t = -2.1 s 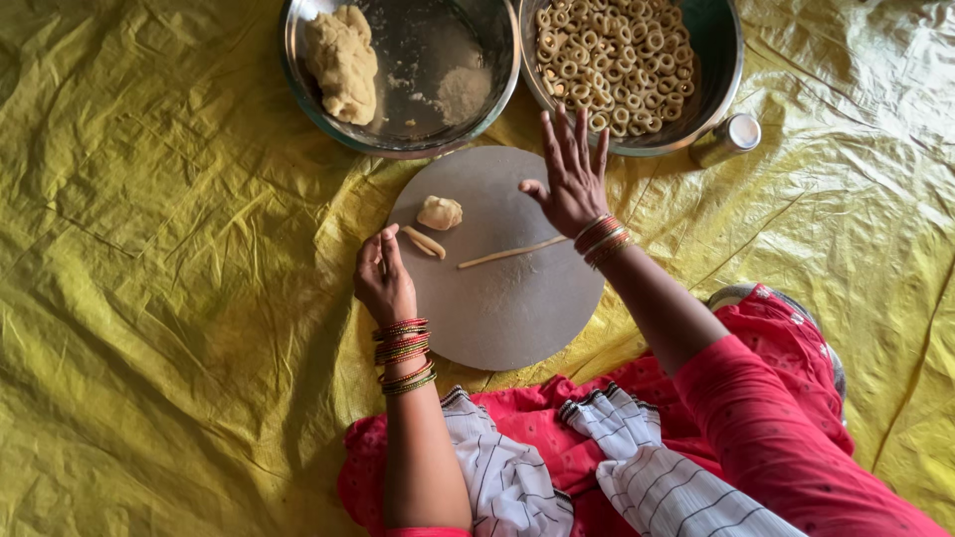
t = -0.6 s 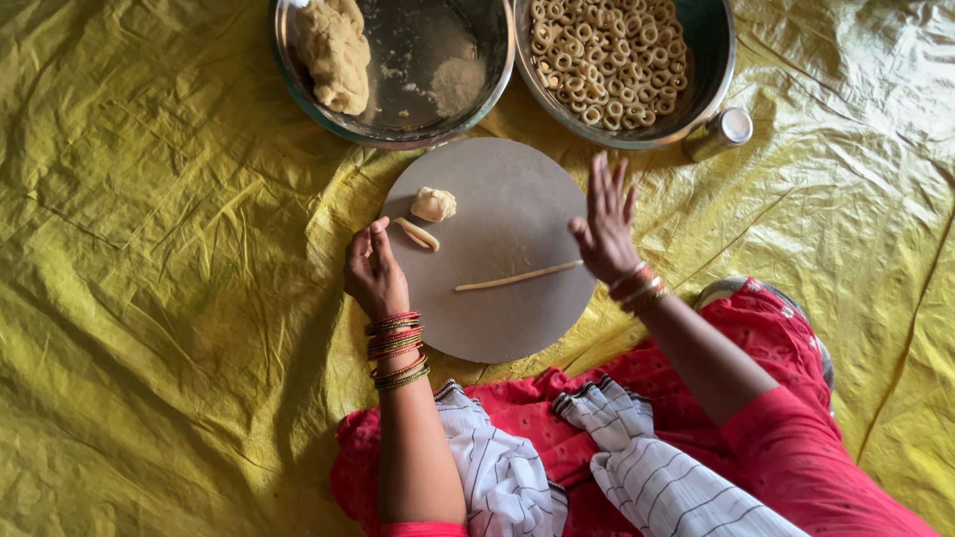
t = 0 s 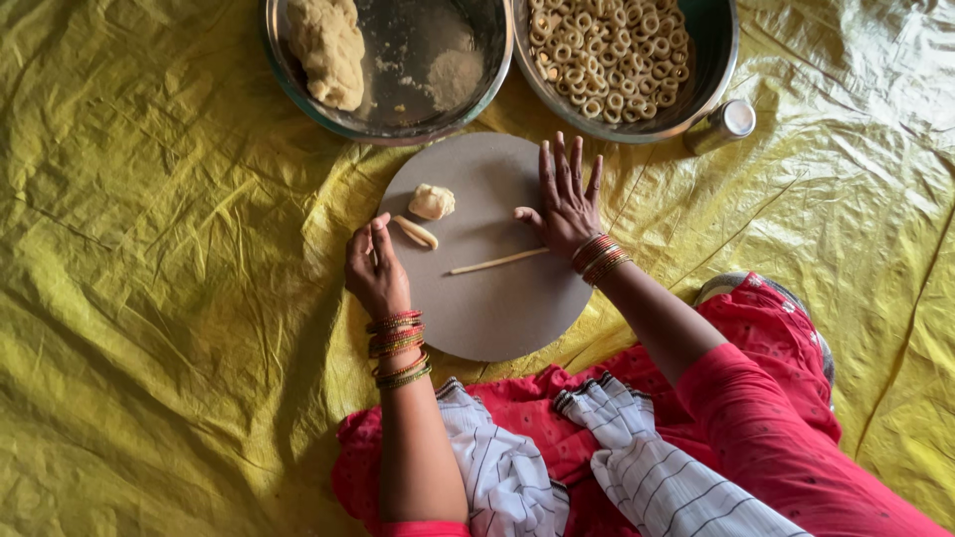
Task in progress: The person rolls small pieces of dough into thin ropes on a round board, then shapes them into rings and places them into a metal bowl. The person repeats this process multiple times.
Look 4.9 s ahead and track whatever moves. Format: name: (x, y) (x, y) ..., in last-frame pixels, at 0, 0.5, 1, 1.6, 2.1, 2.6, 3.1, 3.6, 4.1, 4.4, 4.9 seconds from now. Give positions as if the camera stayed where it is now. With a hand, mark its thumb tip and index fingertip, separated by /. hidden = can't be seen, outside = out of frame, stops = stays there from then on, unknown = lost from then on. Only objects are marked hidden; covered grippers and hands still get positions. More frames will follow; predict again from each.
long thin dough rope: (507, 260) (513, 284) (502, 285) (516, 265) (514, 254) (545, 277) (571, 337) (611, 355) (649, 378) (654, 388) (643, 387)
left hand: (374, 221)/(382, 214) (370, 219)/(377, 209) (371, 218)/(378, 208) (466, 263)/(447, 254) (456, 271)/(450, 269) (518, 292)/(512, 283) (596, 353)/(582, 327) (616, 369)/(592, 333) (659, 393)/(661, 361) (634, 401)/(696, 373) (633, 393)/(692, 373)
right hand: (513, 213)/(547, 146) (546, 252)/(578, 183) (508, 252)/(535, 178) (557, 220)/(591, 151) (638, 283)/(659, 225) (551, 321)/(539, 264) (548, 367)/(535, 311) (628, 370)/(596, 341) (659, 391)/(622, 370) (656, 386)/(626, 382) (641, 381)/(613, 374)

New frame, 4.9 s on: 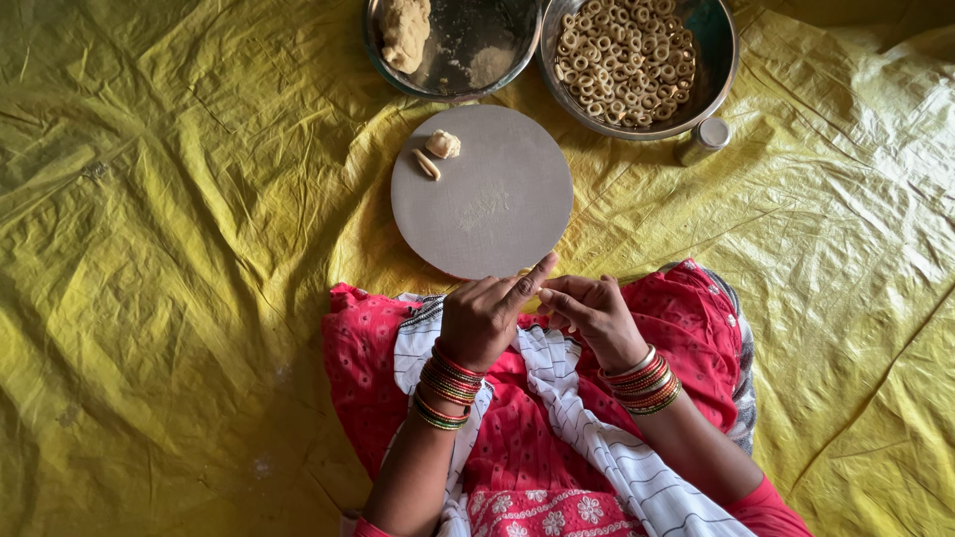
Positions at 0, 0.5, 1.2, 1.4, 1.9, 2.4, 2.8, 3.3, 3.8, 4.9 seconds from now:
long thin dough rope: (540, 289) (570, 289) hidden hidden hidden hidden hidden hidden (547, 289) (509, 288)
small dough ring: hidden (518, 269) (519, 297) (520, 298) (517, 291) (521, 304) hidden hidden hidden hidden
left hand: (526, 287)/(551, 252) (503, 272)/(481, 230) (503, 280)/(513, 253) (503, 287)/(512, 255) (493, 277)/(503, 263) (505, 289)/(501, 267) (465, 295)/(464, 287) (526, 322)/(526, 298) (514, 320)/(524, 306) (498, 278)/(503, 263)
right hand: (548, 295)/(536, 295) (572, 265)/(551, 264) (541, 289)/(526, 290) (539, 289)/(528, 290) (535, 291)/(528, 284) (530, 304)/(521, 296) (630, 112)/(647, 98) (521, 280)/(503, 260) (572, 240)/(554, 226) (526, 301)/(515, 294)

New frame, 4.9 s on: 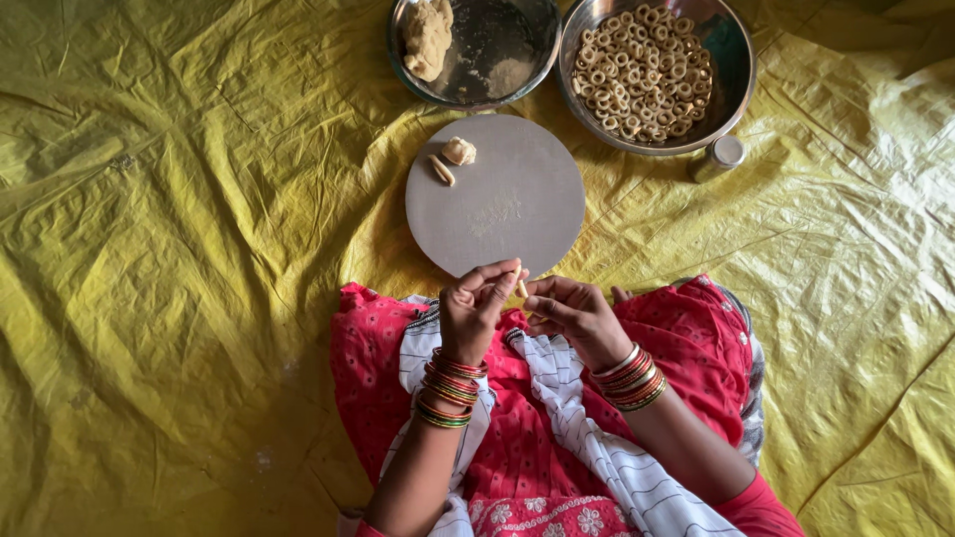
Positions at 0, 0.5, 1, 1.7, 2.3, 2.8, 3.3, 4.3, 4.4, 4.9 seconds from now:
long thin dough rope: (521, 286) (531, 291) (541, 286) (554, 279) (545, 279) hidden hidden hidden hidden hidden
left hand: (511, 275)/(516, 261) (523, 293)/(541, 265) (511, 299)/(545, 270) (511, 289)/(507, 255) (525, 299)/(515, 265) (519, 296)/(520, 269) (504, 284)/(512, 264) (513, 294)/(509, 269) (512, 292)/(508, 268) (504, 288)/(507, 271)
right hand: (537, 301)/(527, 294) (547, 296)/(531, 292) (539, 308)/(531, 310) (566, 280)/(555, 278) (559, 278)/(546, 276) (563, 262)/(552, 287) (538, 291)/(523, 290) (543, 287)/(529, 285) stops

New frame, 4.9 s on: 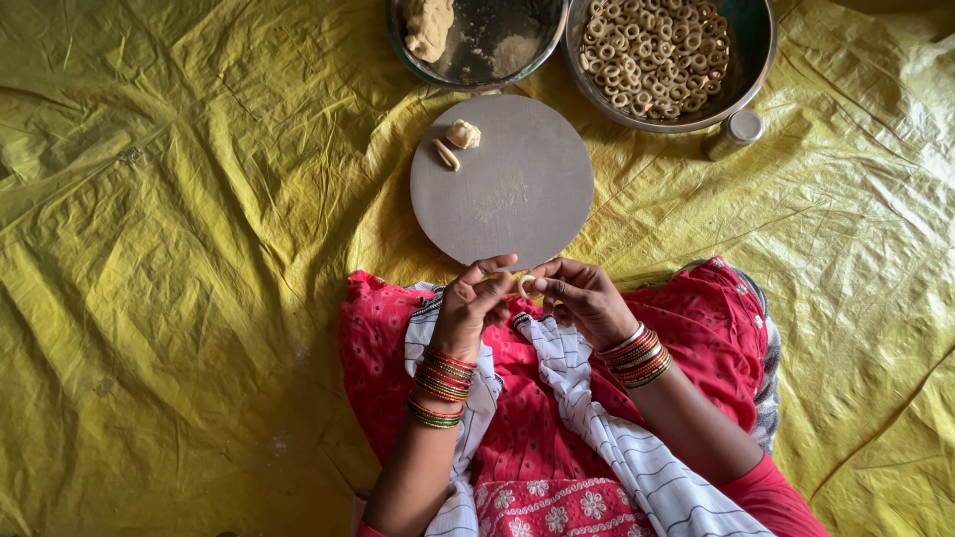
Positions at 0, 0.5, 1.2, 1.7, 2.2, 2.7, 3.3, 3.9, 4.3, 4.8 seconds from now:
long thin dough rope: hidden hidden hidden hidden hidden (553, 282) (525, 273) (524, 276) (539, 279) (526, 275)
left hand: (506, 281)/(510, 263) (517, 291)/(512, 263) (507, 272)/(505, 252) (501, 284)/(489, 260) (515, 298)/(516, 276) (541, 300)/(544, 272) (514, 285)/(513, 262) (524, 284)/(516, 254) (533, 286)/(535, 253) (528, 286)/(509, 241)
right hand: (543, 283)/(534, 282) (539, 286)/(530, 283) (537, 285)/(529, 280) (624, 159)/(614, 163) (586, 217)/(562, 210) (560, 259)/(545, 240) (552, 280)/(543, 267) (552, 289)/(538, 277) (553, 283)/(548, 274) (563, 281)/(553, 270)

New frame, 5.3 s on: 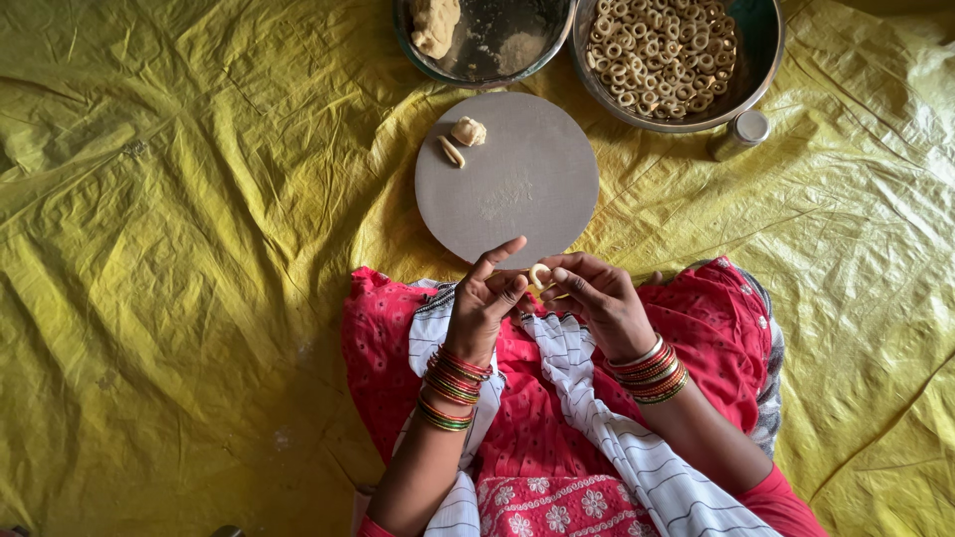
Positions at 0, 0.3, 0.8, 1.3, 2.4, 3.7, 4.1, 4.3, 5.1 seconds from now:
short folded dough piece: (452, 151) (452, 151) (452, 151) (452, 151) (452, 151) (452, 151) (452, 151) (452, 151) (473, 159)
left hand: (524, 281)/(519, 241) (521, 287)/(525, 252) (528, 294)/(525, 252) (528, 286)/(517, 249) (521, 283)/(517, 248) (481, 286)/(475, 264) (406, 279)/(376, 260) (398, 272)/(366, 262) (397, 248)/(368, 246)
right hand: (563, 272)/(546, 264) (561, 279)/(549, 272) (560, 283)/(546, 275) (556, 283)/(548, 275) (560, 278)/(546, 275) (638, 152)/(639, 145) (552, 238)/(551, 225) (518, 241)/(515, 225) (481, 167)/(480, 157)

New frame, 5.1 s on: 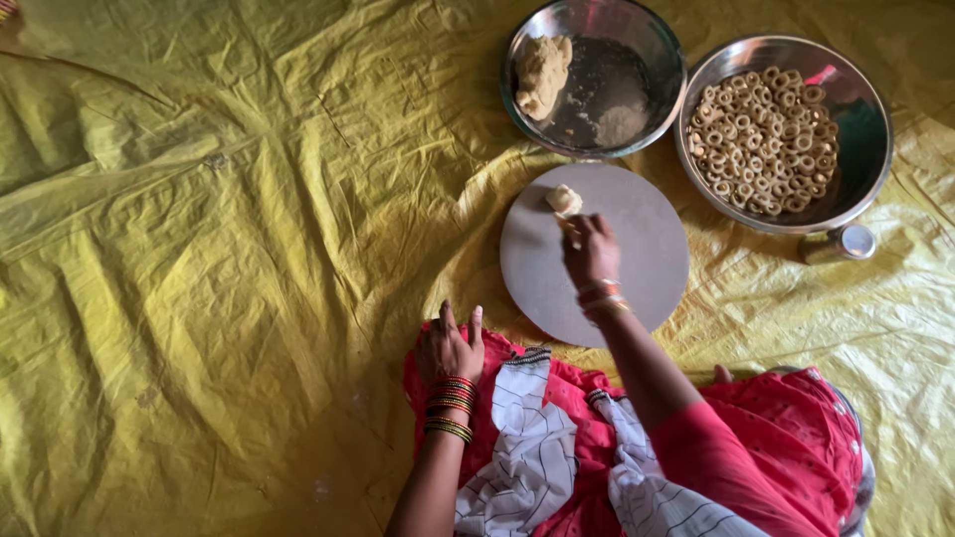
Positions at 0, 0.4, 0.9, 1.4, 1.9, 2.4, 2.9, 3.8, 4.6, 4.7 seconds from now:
short folded dough piece: (569, 228) (606, 282) hidden hidden hidden (608, 278) (589, 299) (606, 298) (602, 344) (605, 343)
left hand: (478, 308)/(442, 297) (474, 308)/(440, 299) (474, 312)/(440, 302) (520, 245)/(506, 225) (477, 200)/(485, 196) (488, 202)/(494, 205) (521, 394)/(521, 380) (565, 261)/(568, 257) (515, 211)/(521, 207) (518, 210)/(524, 206)
right hand: (569, 234)/(571, 224) (628, 273)/(631, 265) (528, 294)/(565, 251) (534, 301)/(578, 261) (569, 264)/(627, 237) (608, 234)/(669, 215) (594, 281)/(619, 249) (615, 312)/(617, 297) (544, 302)/(595, 264) (546, 300)/(597, 261)

